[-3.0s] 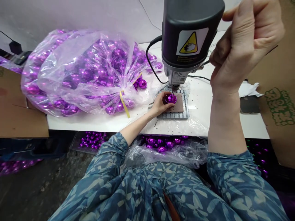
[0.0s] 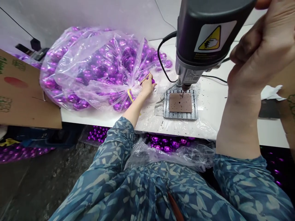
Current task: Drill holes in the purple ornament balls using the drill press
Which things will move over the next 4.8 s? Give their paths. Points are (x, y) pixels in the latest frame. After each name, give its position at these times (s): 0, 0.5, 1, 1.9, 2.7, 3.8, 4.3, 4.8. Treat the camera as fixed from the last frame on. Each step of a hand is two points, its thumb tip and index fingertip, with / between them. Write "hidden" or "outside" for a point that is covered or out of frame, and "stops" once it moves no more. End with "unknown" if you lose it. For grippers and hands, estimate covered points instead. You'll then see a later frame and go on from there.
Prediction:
shiny purple ornament ball: (151, 80) (167, 92) (179, 96) (182, 99) (182, 99) hidden hidden hidden
shiny purple ornament ball: hidden hidden hidden hidden hidden hidden (146, 73) (152, 85)
drill press feed lever: (228, 59) (227, 60) (227, 62) (221, 68) (218, 73) (231, 55) (230, 56) (228, 58)
left hand: (155, 85)/(154, 78) (167, 86)/(165, 88) (179, 98)/(175, 92) (182, 106)/(180, 95) (183, 106)/(180, 95) (161, 96)/(161, 97) (143, 80)/(144, 77) (151, 89)/(153, 84)
right hand: outside/(253, 10) outside/(259, 9) outside/(255, 15) (263, 51)/(238, 57) (234, 92)/(221, 86) outside/(254, 1) outside/(254, 3) outside/(259, 7)

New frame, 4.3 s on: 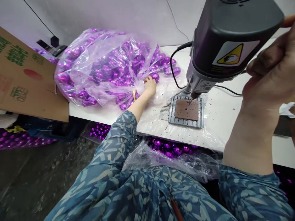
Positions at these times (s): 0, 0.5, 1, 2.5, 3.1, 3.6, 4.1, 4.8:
shiny purple ornament ball: (155, 77) (160, 89) (161, 87) (188, 106) (188, 107) (185, 104) (188, 107) (188, 107)
drill press feed lever: (245, 71) (243, 73) (242, 73) (242, 77) (236, 81) hidden hidden (235, 84)
left hand: (151, 83)/(152, 81) (158, 93)/(161, 89) (163, 93)/(167, 86) (189, 112)/(188, 101) (190, 113)/(188, 102) (185, 106)/(184, 98) (189, 114)/(188, 102) (189, 114)/(188, 102)
right hand: outside/(274, 25) outside/(280, 30) outside/(283, 29) outside/(271, 41) outside/(267, 52) unknown

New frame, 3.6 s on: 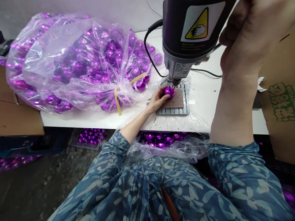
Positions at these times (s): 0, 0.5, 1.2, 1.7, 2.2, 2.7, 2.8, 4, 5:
shiny purple ornament ball: (170, 92) (173, 95) (173, 95) (173, 95) (166, 101) hidden hidden hidden hidden
shiny purple ornament ball: (141, 85) (141, 85) (141, 85) (141, 85) (141, 85) (141, 85) (139, 84) (171, 92) (173, 95)
drill press feed lever: hidden hidden (210, 62) (207, 66) (212, 58) (217, 50) (216, 51) (215, 54) (209, 61)
left hand: (170, 94)/(168, 86) (175, 101)/(173, 89) (175, 102)/(172, 90) (175, 102)/(173, 90) (172, 108)/(167, 98) (152, 98)/(155, 98) (148, 87)/(149, 85) (174, 98)/(171, 86) (175, 102)/(173, 90)

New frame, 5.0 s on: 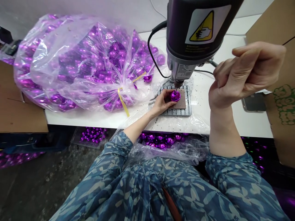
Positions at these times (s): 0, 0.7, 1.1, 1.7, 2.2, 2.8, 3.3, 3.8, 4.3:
shiny purple ornament ball: (175, 96) (175, 96) (169, 101) hidden hidden hidden hidden hidden hidden
shiny purple ornament ball: (147, 78) (147, 78) (147, 78) (147, 78) (148, 78) (170, 92) (174, 93) (168, 93) (177, 96)
drill press feed lever: (213, 63) (211, 68) (220, 54) (220, 54) (218, 55) (219, 55) (219, 56) (221, 52) (221, 51)
left hand: (177, 103)/(175, 91) (177, 103)/(174, 91) (175, 106)/(170, 96) (153, 83)/(154, 80) (152, 81)/(152, 74) (169, 91)/(167, 86) (176, 98)/(172, 85) (167, 93)/(163, 87) (177, 103)/(175, 90)
right hand: (256, 50)/(232, 55) (230, 83)/(215, 78) unknown

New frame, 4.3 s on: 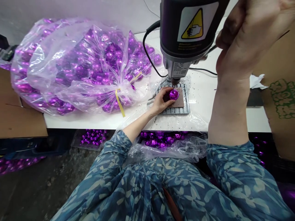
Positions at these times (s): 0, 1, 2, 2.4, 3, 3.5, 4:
shiny purple ornament ball: (174, 95) (173, 95) (158, 133) hidden hidden hidden hidden
shiny purple ornament ball: hidden hidden hidden hidden hidden (152, 86) (159, 92)
drill press feed lever: (213, 48) (206, 63) (214, 48) (214, 48) (213, 48) (214, 48) (211, 50)
left hand: (175, 102)/(173, 88) (176, 101)/(172, 90) (163, 139)/(166, 130) (149, 139)/(151, 132) (140, 76)/(143, 70) (148, 81)/(149, 79) (153, 89)/(160, 87)

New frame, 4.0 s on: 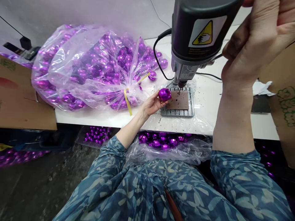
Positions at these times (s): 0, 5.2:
open clear plastic bag: (169, 153) (185, 194)
left hand: (159, 91)/(166, 89) outside

